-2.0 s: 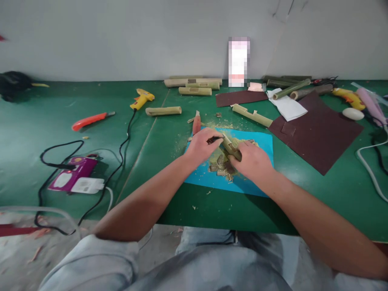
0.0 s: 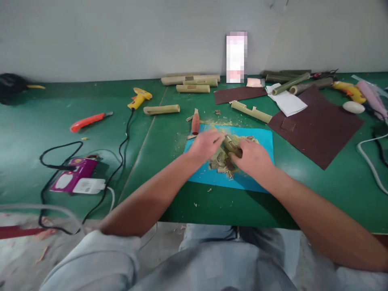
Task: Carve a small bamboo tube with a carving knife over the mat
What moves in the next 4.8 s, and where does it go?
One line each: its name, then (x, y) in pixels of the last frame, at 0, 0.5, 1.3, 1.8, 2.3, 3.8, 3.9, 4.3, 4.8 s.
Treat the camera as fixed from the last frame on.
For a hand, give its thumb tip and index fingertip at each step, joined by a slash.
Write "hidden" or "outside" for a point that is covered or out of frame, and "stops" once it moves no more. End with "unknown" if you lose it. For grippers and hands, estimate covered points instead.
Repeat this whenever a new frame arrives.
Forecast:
small green bamboo tube: (232, 146) (233, 146) (234, 145) (234, 144) (233, 145) (238, 153) stops
thin dark carving knife: (217, 140) (216, 137) (218, 136) (218, 135) (216, 136) (225, 145) stops
left hand: (224, 137)/(227, 139) (221, 135)/(226, 133) (224, 138)/(229, 136) (224, 137)/(228, 135) (221, 134)/(226, 133) (229, 145)/(234, 143) (229, 145)/(234, 142) (227, 147)/(224, 153) (230, 144)/(235, 142)
right hand: (233, 153)/(238, 152) (233, 153)/(238, 152) (234, 152)/(238, 151) (234, 151)/(239, 152) (234, 152)/(239, 152) (190, 213)/(159, 206) unknown

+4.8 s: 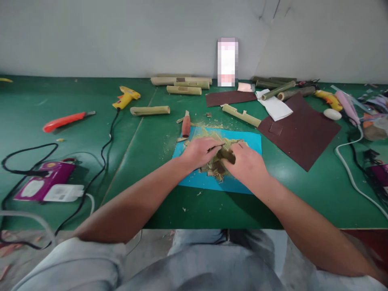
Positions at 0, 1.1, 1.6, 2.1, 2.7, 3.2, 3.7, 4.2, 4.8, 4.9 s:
thin dark carving knife: (215, 147) (209, 139) (208, 138) (214, 145) (217, 152) (216, 154) (216, 146) (215, 144) (210, 137) (220, 153)
left hand: (219, 146)/(224, 145) (217, 144)/(221, 141) (214, 141)/(218, 140) (217, 145)/(222, 143) (219, 147)/(225, 144) (219, 147)/(224, 145) (219, 146)/(225, 145) (217, 146)/(224, 143) stops

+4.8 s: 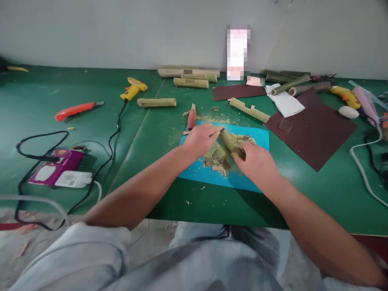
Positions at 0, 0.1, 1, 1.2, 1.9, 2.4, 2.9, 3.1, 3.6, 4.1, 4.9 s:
thin dark carving knife: (216, 133) (226, 150) (220, 138) (214, 134) (225, 143) (214, 133) (224, 150) (219, 137) (217, 136) (227, 154) (219, 139)
left hand: (221, 140)/(227, 139) (223, 142)/(229, 139) (223, 141)/(229, 138) (218, 134)/(223, 130) (226, 142)/(232, 139) (216, 133)/(221, 130) (222, 141)/(227, 139) (220, 139)/(225, 135) (222, 141)/(227, 139) (225, 147)/(232, 143) (223, 143)/(229, 142)

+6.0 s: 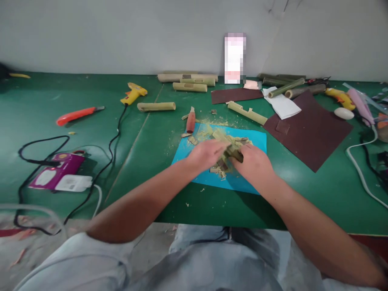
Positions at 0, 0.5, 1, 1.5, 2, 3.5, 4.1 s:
thin dark carving knife: (223, 149) (229, 156) (221, 143) (218, 141) (224, 151) (223, 154) (221, 149)

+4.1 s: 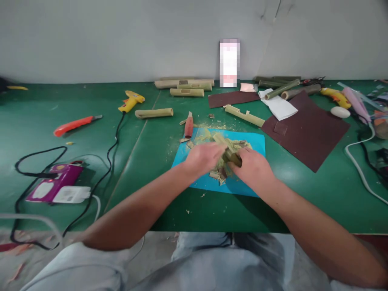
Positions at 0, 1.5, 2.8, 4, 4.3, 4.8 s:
thin dark carving knife: (221, 153) (226, 164) (217, 144) (214, 139) (212, 137) (220, 149)
left hand: (222, 148)/(224, 147) (228, 157)/(231, 157) (220, 141)/(222, 141) (219, 143)/(223, 141) (217, 141)/(221, 138) (223, 150)/(229, 149)

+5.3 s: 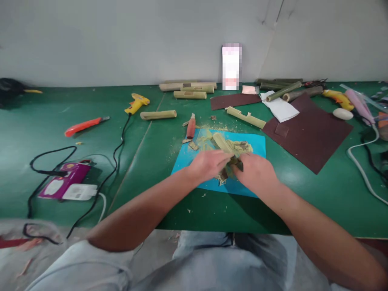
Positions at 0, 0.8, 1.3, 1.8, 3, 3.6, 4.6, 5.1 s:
small green bamboo tube: (227, 151) (229, 151) (230, 154) (232, 152) (238, 147) (249, 144) (229, 153) (233, 153)
thin dark carving knife: (225, 160) (222, 155) (216, 140) (217, 140) (219, 146) stops
left hand: (224, 149)/(228, 148) (222, 145)/(227, 145) (218, 139)/(223, 139) (222, 146)/(227, 144) (220, 146)/(228, 142) (220, 146)/(229, 142) (221, 144)/(228, 141) (222, 146)/(228, 145)
right hand: (235, 162)/(239, 165) (235, 163)/(239, 165) (234, 163)/(239, 165) (234, 163)/(239, 166) (241, 154)/(239, 145) (250, 154)/(253, 144) (231, 156)/(228, 150) (233, 158)/(229, 152)

